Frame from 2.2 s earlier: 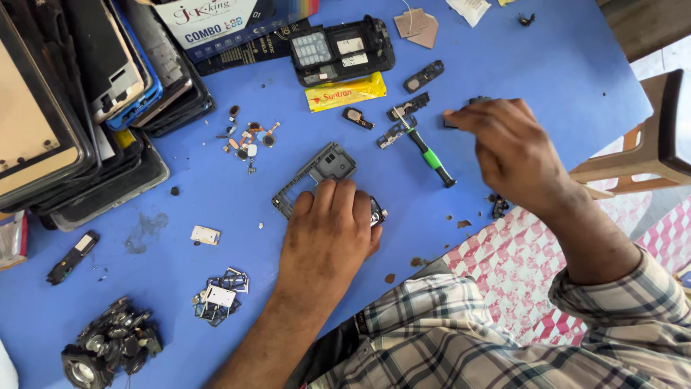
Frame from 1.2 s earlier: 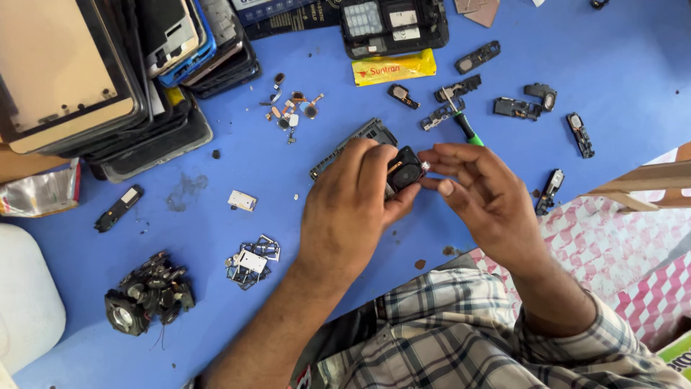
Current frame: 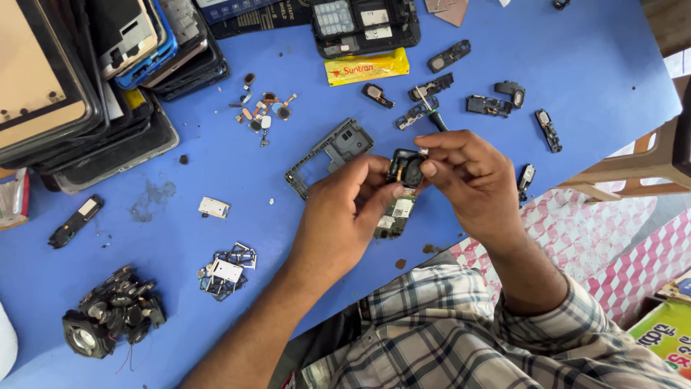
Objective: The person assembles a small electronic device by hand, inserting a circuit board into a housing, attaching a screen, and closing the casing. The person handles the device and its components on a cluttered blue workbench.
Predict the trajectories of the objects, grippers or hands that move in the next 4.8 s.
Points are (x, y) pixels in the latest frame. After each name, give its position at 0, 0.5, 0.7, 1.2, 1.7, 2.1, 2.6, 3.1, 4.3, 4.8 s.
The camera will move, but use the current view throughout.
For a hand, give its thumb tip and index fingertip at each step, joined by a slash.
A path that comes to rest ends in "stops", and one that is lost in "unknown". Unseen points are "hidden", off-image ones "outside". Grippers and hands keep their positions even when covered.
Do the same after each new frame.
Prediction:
phone circuit board with screen and speaker: (398, 194) (395, 182) (385, 171) (361, 153) (352, 142) (389, 79) (389, 71) (377, 95) (348, 117) (351, 119)
grey plastic phone housing: (329, 159) (329, 159) (329, 159) (329, 159) (329, 159) (329, 159) (340, 157) (313, 148) (341, 133) (343, 135)
left hand: (402, 190)/(392, 174) (391, 179)/(381, 162) (376, 162)/(366, 152) (345, 146)/(337, 129) (336, 137)/(329, 124) (324, 143)/(311, 137) (352, 187)/(330, 132) (316, 141)/(297, 136) (381, 158)/(318, 106) (381, 155)/(322, 99)
right hand: (425, 165)/(421, 143) (410, 153)/(408, 121) (398, 141)/(392, 108) (373, 126)/(365, 123) (356, 117)/(353, 109) (408, 45)/(401, 61) (412, 38)/(401, 51) (387, 66)/(380, 72) (359, 122)/(367, 109) (363, 134)/(357, 125)

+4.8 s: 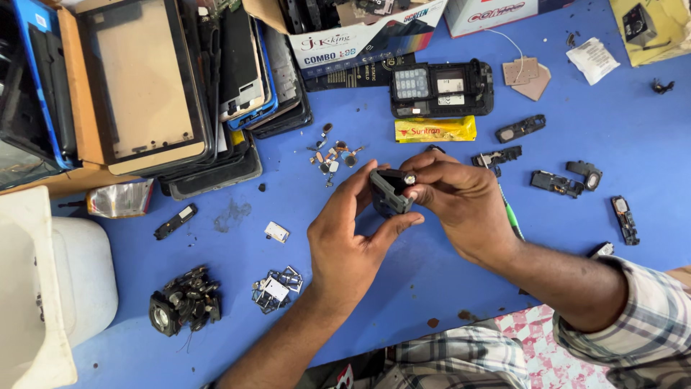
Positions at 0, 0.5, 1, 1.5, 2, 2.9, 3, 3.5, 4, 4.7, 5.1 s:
phone circuit board with screen and speaker: (397, 180) (395, 188) (396, 191) (405, 188) (398, 190) (390, 188) (390, 189) (381, 198) (382, 205) (378, 229) (376, 237)
grey plastic phone housing: (387, 196) (384, 194) (387, 194) (381, 197) (378, 199) (385, 198) (385, 198) (382, 204) (382, 213) (388, 241) (389, 261)
left hand: (419, 217)/(374, 162) (410, 219)/(374, 162) (411, 225)/(380, 160) (401, 216)/(376, 159) (402, 218)/(380, 164) (390, 216)/(367, 169) (390, 216)/(368, 172) (384, 207)/(367, 188) (377, 206)/(374, 187) (400, 210)/(383, 216) (404, 219)/(385, 233)
right hand: (408, 193)/(404, 185) (405, 196)/(405, 183) (406, 207)/(409, 192) (407, 210)/(401, 186) (420, 192)/(410, 174) (414, 195)/(405, 181) (415, 197)/(405, 181) (401, 204)/(408, 191) (404, 217)/(408, 200) (406, 241)/(417, 227) (417, 276)/(421, 237)

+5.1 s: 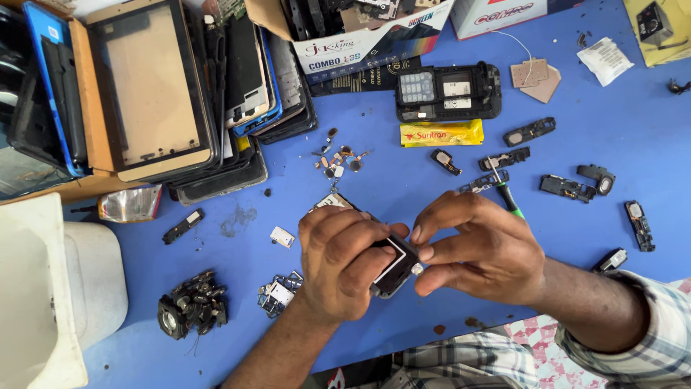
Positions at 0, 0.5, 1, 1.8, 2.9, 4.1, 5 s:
phone circuit board with screen and speaker: (380, 253) (395, 249) (396, 244) (394, 238) (379, 226) (370, 222) (371, 203)
grey plastic phone housing: (395, 270) (400, 258) (400, 248) (394, 247) (380, 238) (369, 230) (369, 216)
left hand: (410, 233)/(389, 251) (398, 226)/(391, 221) (394, 219)/(389, 214) (397, 227)/(394, 210) (396, 263)/(379, 223) (391, 251)/(376, 211) (394, 231)/(372, 198)
right hand: (422, 293)/(426, 254) (416, 245)/(424, 239) (420, 243)/(418, 224) (416, 235)/(415, 228) (412, 231)/(411, 227) (404, 218)/(395, 212) (409, 214)/(408, 202)

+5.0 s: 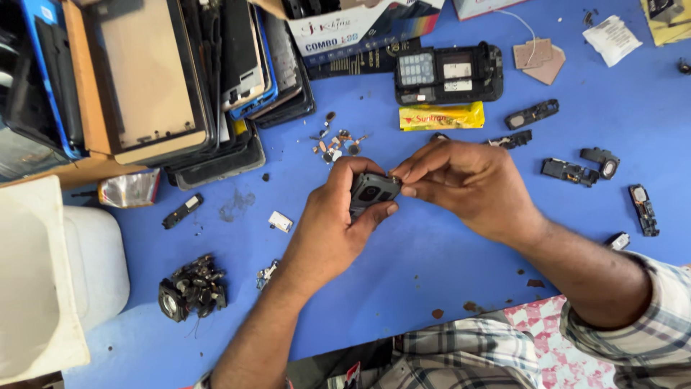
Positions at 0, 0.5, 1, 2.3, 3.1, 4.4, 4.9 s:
phone circuit board with screen and speaker: (373, 179) (378, 193) (386, 197) (373, 209) (366, 216) (378, 195) (388, 214)
grey plastic phone housing: (370, 192) (378, 202) (388, 206) (373, 219) (366, 223) (375, 207) (391, 221)
left hand: (395, 208)/(373, 174) (399, 206)/(381, 180) (399, 211)/(389, 183) (404, 245)/(388, 185) (398, 254)/(389, 206) (402, 229)/(387, 175) (384, 209)/(390, 196)
right hand: (411, 190)/(410, 178) (415, 199)/(413, 182) (417, 200)/(406, 192) (411, 219)/(419, 201) (402, 231)/(414, 224) (410, 206)/(405, 190) (418, 202)/(413, 190)

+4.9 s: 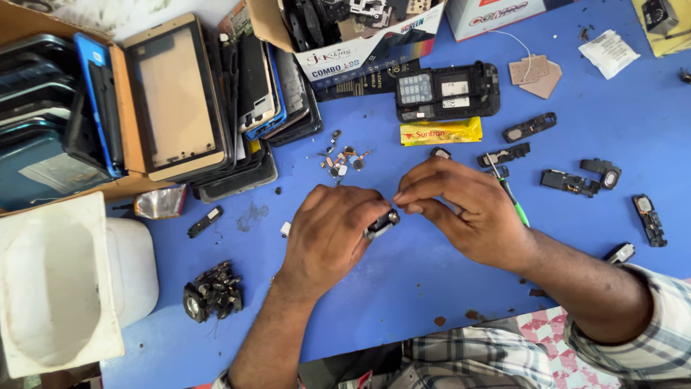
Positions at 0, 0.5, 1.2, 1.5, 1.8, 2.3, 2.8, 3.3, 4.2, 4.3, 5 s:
phone circuit board with screen and speaker: (380, 220) (381, 237) (380, 241) (372, 223) (366, 215) (354, 205) (384, 229) (375, 221) (384, 201) (391, 197) (395, 217)
grey plastic phone housing: (382, 227) (383, 243) (382, 248) (381, 247) (381, 252) (400, 248) (392, 245) (396, 235) (391, 189) (389, 186) (386, 210)
left hand: (378, 216)/(379, 204) (380, 218)/(386, 211) (379, 241)/(390, 225) (394, 241)/(396, 232) (397, 236)/(399, 235) (399, 226)/(398, 233) (387, 215)/(384, 215) (383, 215)/(374, 236) (389, 200)/(383, 200) (405, 213)/(386, 196) (394, 213)/(384, 180)
right hand: (409, 210)/(403, 198) (401, 247)/(404, 226) (401, 252)/(405, 233) (404, 262)/(402, 230) (402, 264)/(398, 231) (403, 244)/(402, 221) (399, 224)/(404, 217) (404, 221)/(406, 219) (407, 200)/(399, 170) (411, 194)/(412, 156) (421, 201)/(421, 173)

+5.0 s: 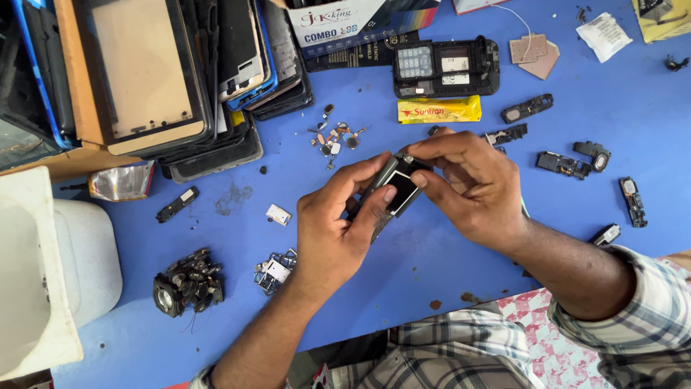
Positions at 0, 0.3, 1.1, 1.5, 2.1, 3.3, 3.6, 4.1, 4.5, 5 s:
phone circuit board with screen and speaker: (393, 197) (395, 194) (393, 193) (393, 204) (358, 174) (380, 181) (380, 184) (393, 208) (395, 212) (396, 204)
grey plastic phone housing: (383, 189) (384, 188) (389, 187) (391, 200) (355, 171) (377, 176) (379, 178) (391, 202) (393, 207) (395, 198)
left hand: (393, 192)/(384, 156) (393, 193)/(385, 156) (387, 188)/(381, 152) (392, 194)/(379, 169) (350, 165)/(332, 144) (373, 180)/(364, 164) (378, 181)/(371, 165) (400, 202)/(395, 179) stops
right hand: (419, 180)/(421, 150) (416, 179)/(417, 159) (410, 183)/(400, 150) (404, 185)/(391, 157) (375, 226)/(377, 140) (390, 202)/(380, 177) (384, 224)/(378, 167) (403, 189)/(398, 173) (401, 185)/(396, 175) (408, 184)/(399, 156)

